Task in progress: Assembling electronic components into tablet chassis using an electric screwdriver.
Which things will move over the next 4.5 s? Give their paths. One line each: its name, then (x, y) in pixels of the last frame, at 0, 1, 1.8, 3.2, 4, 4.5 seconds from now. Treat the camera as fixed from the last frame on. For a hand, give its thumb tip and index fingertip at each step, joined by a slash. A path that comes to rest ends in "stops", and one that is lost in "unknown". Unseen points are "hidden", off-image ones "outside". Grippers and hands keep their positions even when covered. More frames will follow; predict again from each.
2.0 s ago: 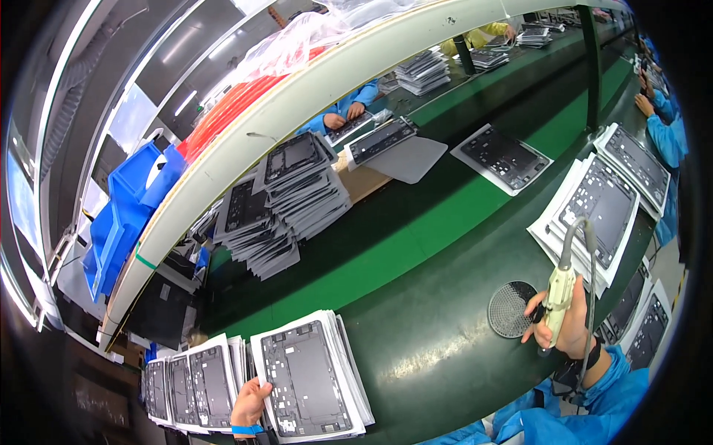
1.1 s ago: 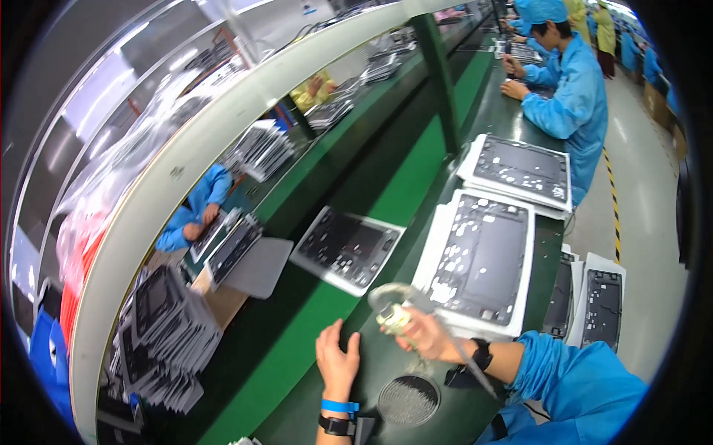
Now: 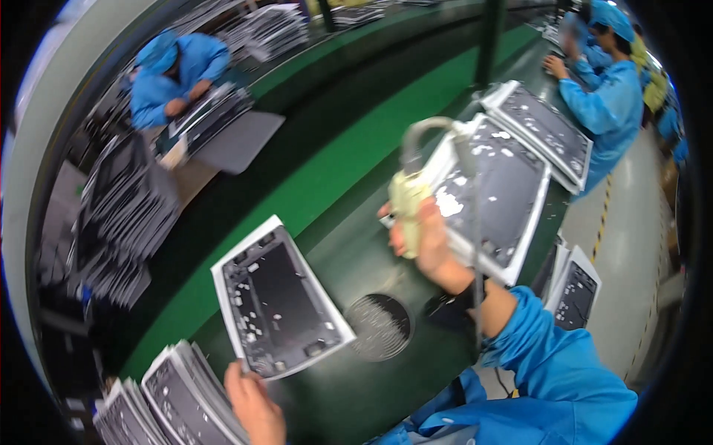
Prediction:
cream electric screwdriver: (408, 209) (435, 204) (421, 342) (323, 382) (329, 388) (338, 383)
tablet chassis on white sheet: (277, 303) (321, 414) (313, 384) (308, 392) (307, 393) (309, 399)
left hand: (260, 384)/(251, 372) (323, 383)/(318, 368) (344, 386)/(332, 367) stops
right hand: (428, 197)/(385, 214) (468, 181)/(410, 200) (479, 374)/(380, 334) (325, 408)/(307, 359) (305, 402)/(319, 366) (305, 395)/(318, 359)

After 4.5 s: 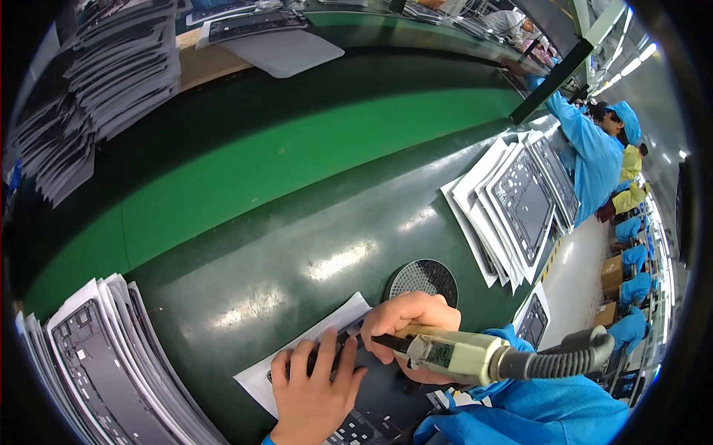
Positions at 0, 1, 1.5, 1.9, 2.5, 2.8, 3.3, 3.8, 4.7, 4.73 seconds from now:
cream electric screwdriver: (449, 354) (520, 301) (511, 299) (510, 295) (457, 389) (440, 382) (415, 391) (460, 346) (515, 339) (524, 338)
left hand: (357, 369)/(350, 342) (349, 386)/(335, 362) (349, 385)/(339, 358) (349, 384)/(338, 362) (354, 378)/(344, 350) (354, 378)/(346, 351) (355, 377)/(344, 356) (352, 377)/(344, 352) (328, 411)/(314, 381) (337, 402)/(319, 370)
right hand: (417, 378)/(379, 330) (559, 332)/(464, 279) (554, 332)/(460, 283) (550, 328)/(461, 279) (440, 430)/(371, 363) (455, 420)/(363, 356) (356, 396)/(355, 361) (519, 373)/(378, 338) (566, 325)/(461, 352) (571, 330)/(461, 353)

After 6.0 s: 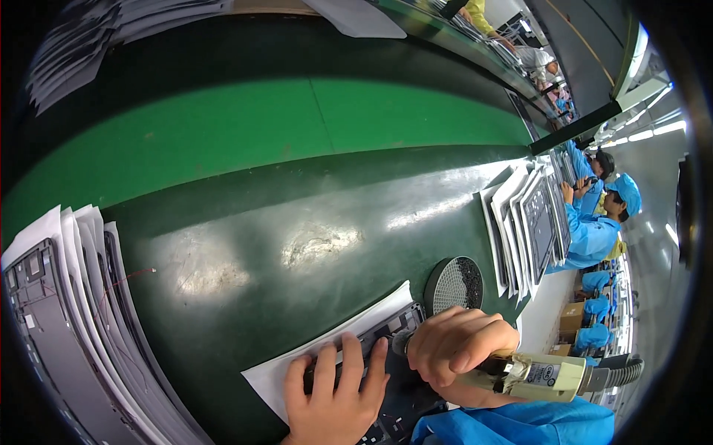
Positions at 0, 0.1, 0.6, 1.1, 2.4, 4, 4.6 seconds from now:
cream electric screwdriver: (533, 376) (535, 379) (524, 382) (527, 367) (485, 370) (506, 303) (502, 302)
tablet chassis on white sheet: (384, 384) (385, 385) (384, 383) (386, 382) (362, 393) (70, 358) hidden
left hand: (383, 378)/(380, 345) (383, 378)/(380, 345) (379, 373)/(377, 347) (381, 373)/(376, 347) outside unknown
right hand: (540, 396)/(455, 365) (540, 398)/(453, 366) (508, 392)/(444, 366) (452, 370)/(441, 364) (508, 342)/(470, 364) (502, 299)/(503, 294) (556, 257)/(561, 251)

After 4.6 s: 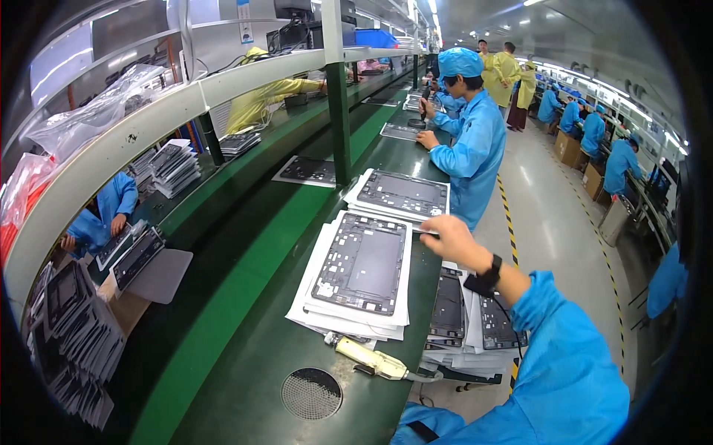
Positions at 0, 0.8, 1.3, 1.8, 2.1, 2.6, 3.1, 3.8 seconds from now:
tablet chassis on white sheet: (403, 194) (398, 192) (399, 173) (396, 164) (348, 174) (263, 422) outside outside
left hand: outside outside outside/(380, 442) outside outside outside/(256, 430) outside outside
right hand: (423, 242)/(422, 231) (430, 207)/(429, 205) (439, 180)/(438, 174) (425, 180)/(426, 176) (402, 200)/(401, 192) (349, 444)/(328, 440) outside/(325, 442) outside

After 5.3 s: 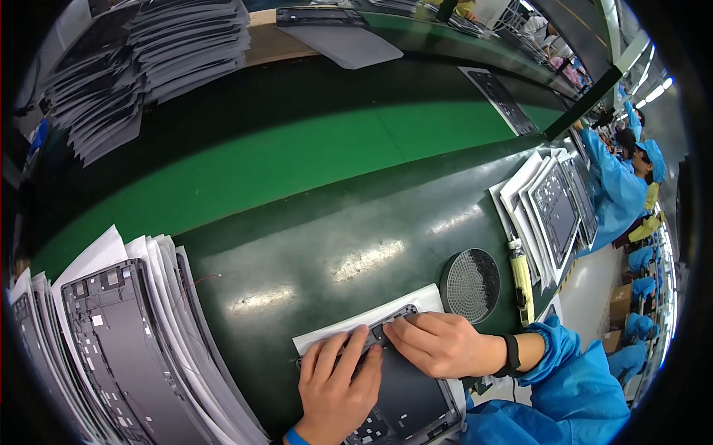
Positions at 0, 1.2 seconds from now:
tablet chassis on white sheet: (384, 378) (407, 383)
right hand: (411, 348)/(397, 329) (519, 292)/(508, 299)

